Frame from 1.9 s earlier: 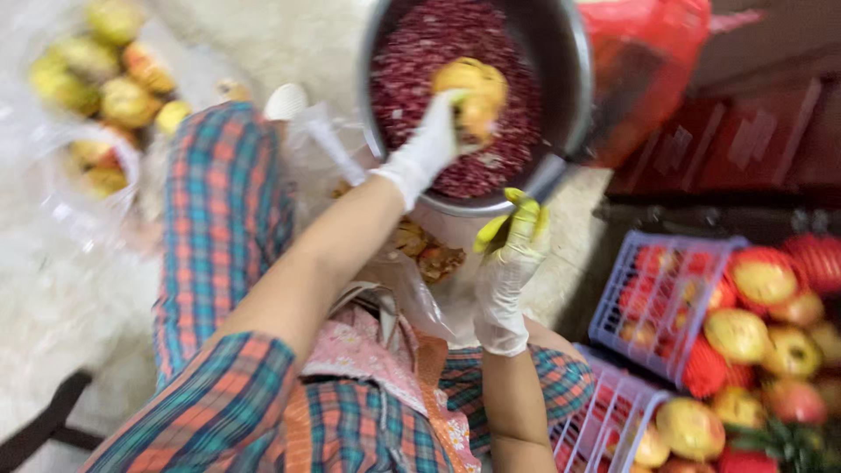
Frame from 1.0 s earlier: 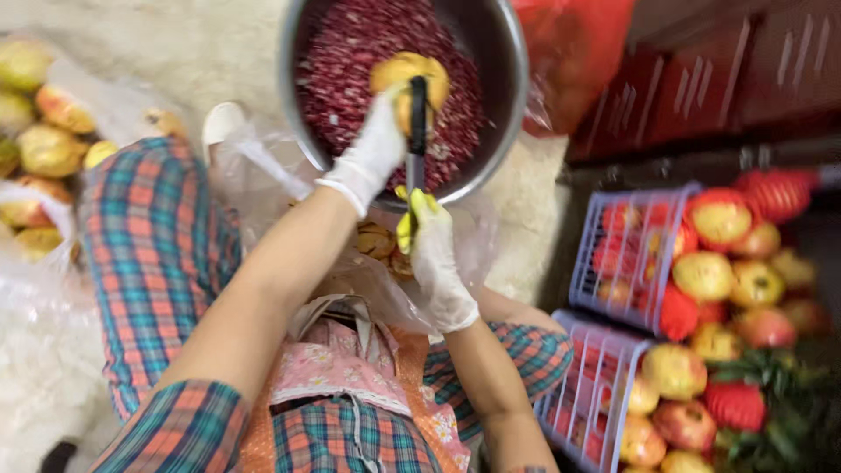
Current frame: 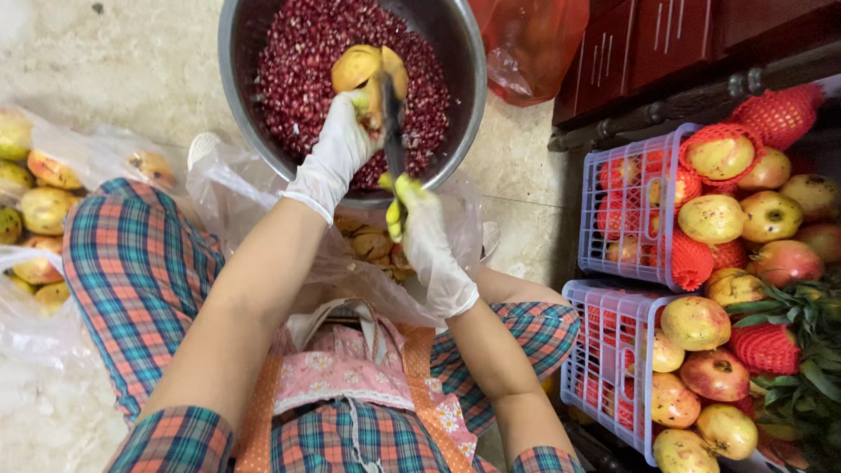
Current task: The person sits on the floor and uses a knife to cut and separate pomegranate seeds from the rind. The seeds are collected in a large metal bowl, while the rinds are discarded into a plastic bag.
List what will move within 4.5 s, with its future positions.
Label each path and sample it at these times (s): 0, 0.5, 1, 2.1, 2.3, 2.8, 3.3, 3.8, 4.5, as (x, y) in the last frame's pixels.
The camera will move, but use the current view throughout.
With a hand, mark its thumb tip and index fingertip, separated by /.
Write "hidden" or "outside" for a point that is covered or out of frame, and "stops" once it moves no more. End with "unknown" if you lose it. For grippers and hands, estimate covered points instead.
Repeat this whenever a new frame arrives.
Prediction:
black-handled knife: (393, 142) (408, 131) (424, 129) (388, 140) (380, 148) (388, 150) (475, 117) (434, 133) (423, 138)
yellow scored pomegranate: (369, 81) (380, 84) (380, 88) (349, 86) (352, 90) (353, 93) (363, 87) (364, 108) (378, 106)
left hand: (365, 102)/(380, 94) (383, 89)/(389, 88) (372, 100)/(378, 81) (359, 89)/(375, 76) (356, 84)/(370, 71) (355, 93)/(364, 86) (368, 88)/(367, 80) (348, 100)/(345, 97) (363, 103)/(369, 31)
right hand: (416, 173)/(397, 173) (431, 160)/(407, 160) (439, 160)/(419, 162) (403, 180)/(384, 182) (391, 182)/(372, 189) (402, 179)/(381, 188) (449, 168)/(425, 171) (444, 175)/(424, 178) (430, 183)/(405, 188)

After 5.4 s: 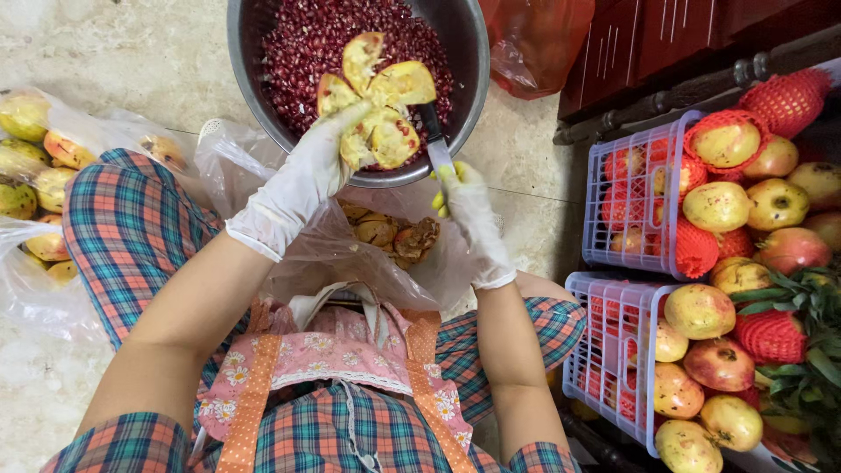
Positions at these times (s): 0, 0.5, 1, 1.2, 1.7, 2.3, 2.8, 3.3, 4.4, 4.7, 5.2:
black-handled knife: (438, 147) (417, 104) stops
yellow scored pomegranate: (374, 102) (351, 93) (356, 96) (348, 93) (356, 98) (368, 105) (374, 138) (373, 150) (373, 163) (370, 160) (373, 182)
left hand: (363, 110)/(377, 101) (366, 111)/(365, 102) (369, 109)/(360, 97) (366, 106)/(364, 98) (368, 112)/(358, 98) (360, 112)/(363, 107) (379, 122)/(388, 115) (383, 126)/(389, 122) (362, 103)/(385, 115) (363, 106)/(380, 114) (376, 127)/(390, 133)
right hand: (443, 166)/(443, 168) (398, 136)/(398, 122) (391, 122)/(387, 123) (392, 127)/(389, 122) (382, 126)/(386, 116) (426, 114)/(429, 93) (406, 120)/(411, 88) (409, 133)/(416, 121) (422, 119)/(417, 115) (383, 135)/(386, 103) (397, 125)/(393, 115)

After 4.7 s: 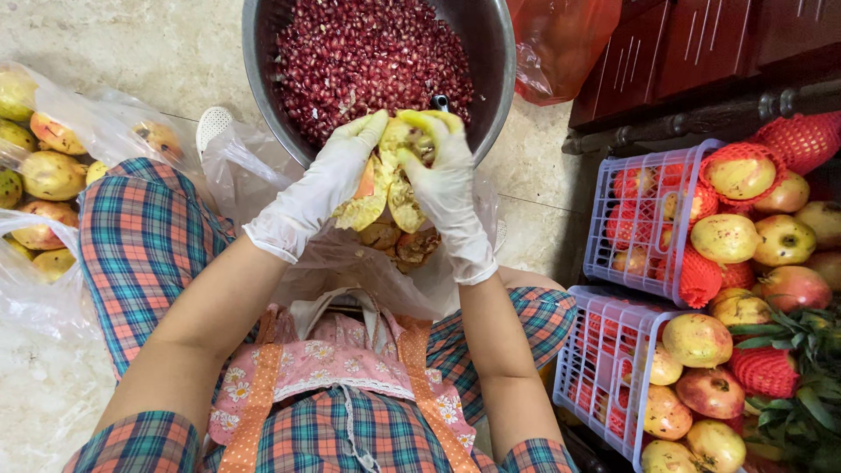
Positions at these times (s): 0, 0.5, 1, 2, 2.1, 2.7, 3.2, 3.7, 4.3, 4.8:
black-handled knife: (443, 113) (443, 113) (443, 113) (443, 113) (443, 113) (457, 178) (534, 163) (552, 180) (554, 190) (485, 164)
yellow scored pomegranate: (389, 173) (389, 194) (412, 251) (392, 244) (392, 244) hidden hidden hidden hidden hidden
left hand: (383, 115)/(400, 122) (396, 138)/(409, 144) (403, 207)/(420, 213) (401, 151)/(416, 127) (397, 116)/(398, 99) (355, 109)/(352, 94) (346, 74)/(353, 59) (367, 75)/(355, 81) (364, 103)/(364, 101) (423, 130)/(424, 129)
right hand: (404, 149)/(411, 117) (417, 137)/(414, 126) (461, 150)/(455, 138) (457, 176)/(445, 144) (449, 175)/(435, 153) (451, 198)/(430, 169) (524, 158)/(511, 135) (556, 162)/(523, 153) (546, 161)/(517, 154) (439, 136)/(439, 133)

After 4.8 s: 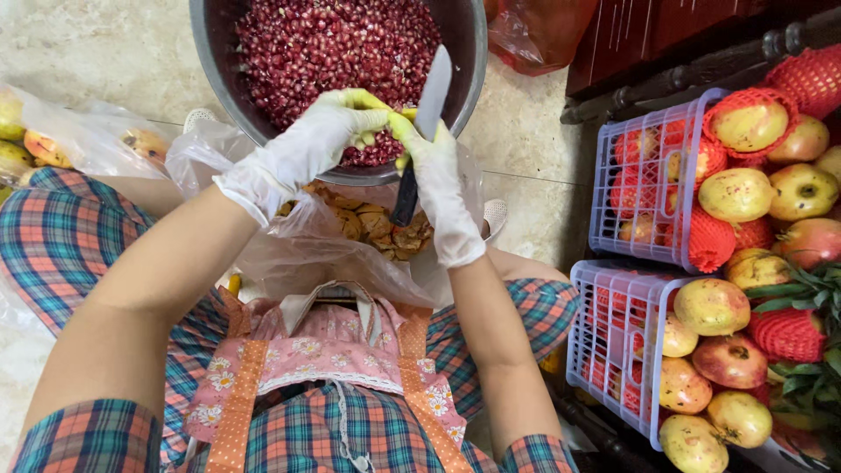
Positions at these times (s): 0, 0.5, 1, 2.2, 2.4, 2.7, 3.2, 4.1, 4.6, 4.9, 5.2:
black-handled knife: (422, 137) (417, 134) (427, 132) (465, 146) (454, 145) (440, 138) (432, 137) (420, 136) (446, 136) (432, 172) (493, 166)
left hand: (385, 115)/(387, 114) (381, 119)/(387, 118) (384, 125)/(391, 121) (394, 108)/(397, 106) (398, 97)/(399, 98) (405, 119)/(408, 119) (400, 111)/(403, 111) (392, 122)/(394, 124) (370, 118)/(371, 115) (397, 155)/(398, 152) (375, 241)/(377, 194)
right hand: (399, 119)/(402, 116) (386, 131)/(393, 125) (397, 135)/(405, 118) (444, 131)/(447, 126) (428, 132)/(434, 129) (417, 122)/(425, 114) (404, 128)/(411, 119) (389, 135)/(403, 117) (418, 128)/(420, 107) (410, 177)/(403, 170) (467, 160)/(459, 146)

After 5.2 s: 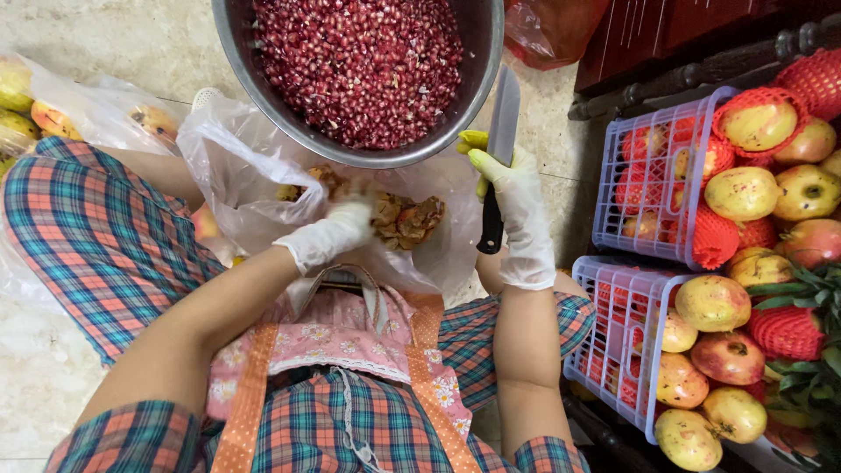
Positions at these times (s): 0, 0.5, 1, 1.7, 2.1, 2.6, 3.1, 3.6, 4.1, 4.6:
black-handled knife: (499, 162) (516, 161) (484, 178) (435, 183) (433, 177) (448, 181) (404, 218) (383, 230) (371, 226) (362, 231)
left hand: (376, 233)/(378, 185) (424, 111)/(420, 102) (378, 143)/(388, 103) (339, 77)/(334, 13) (407, 97)/(411, 90) (365, 43)/(369, 45) (331, 210)/(328, 202) (332, 62)/(332, 59) (322, 38)/(323, 34) (331, 50)/(327, 58)
right hand: (473, 155)/(466, 139) (495, 147)/(488, 135) (464, 158)/(469, 146) (424, 159)/(425, 166) (420, 157)/(418, 165) (439, 154)/(444, 152) (400, 231)/(395, 218) (393, 233)/(392, 220) (376, 220)/(371, 203) (386, 178)/(379, 160)

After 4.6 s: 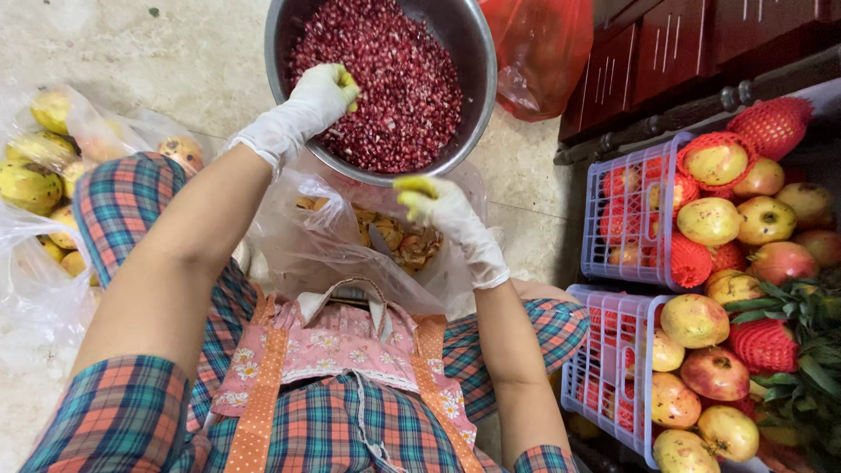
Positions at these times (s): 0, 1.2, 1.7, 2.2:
black-handled knife: (382, 244) (382, 244) (282, 158) (111, 10)
left hand: (358, 91)/(354, 97) (327, 280)/(326, 276) (395, 292)/(394, 271) (162, 106)/(95, 39)
right hand: (404, 196)/(397, 182) (377, 294)/(399, 287) (381, 283)/(383, 279) (176, 101)/(156, 58)

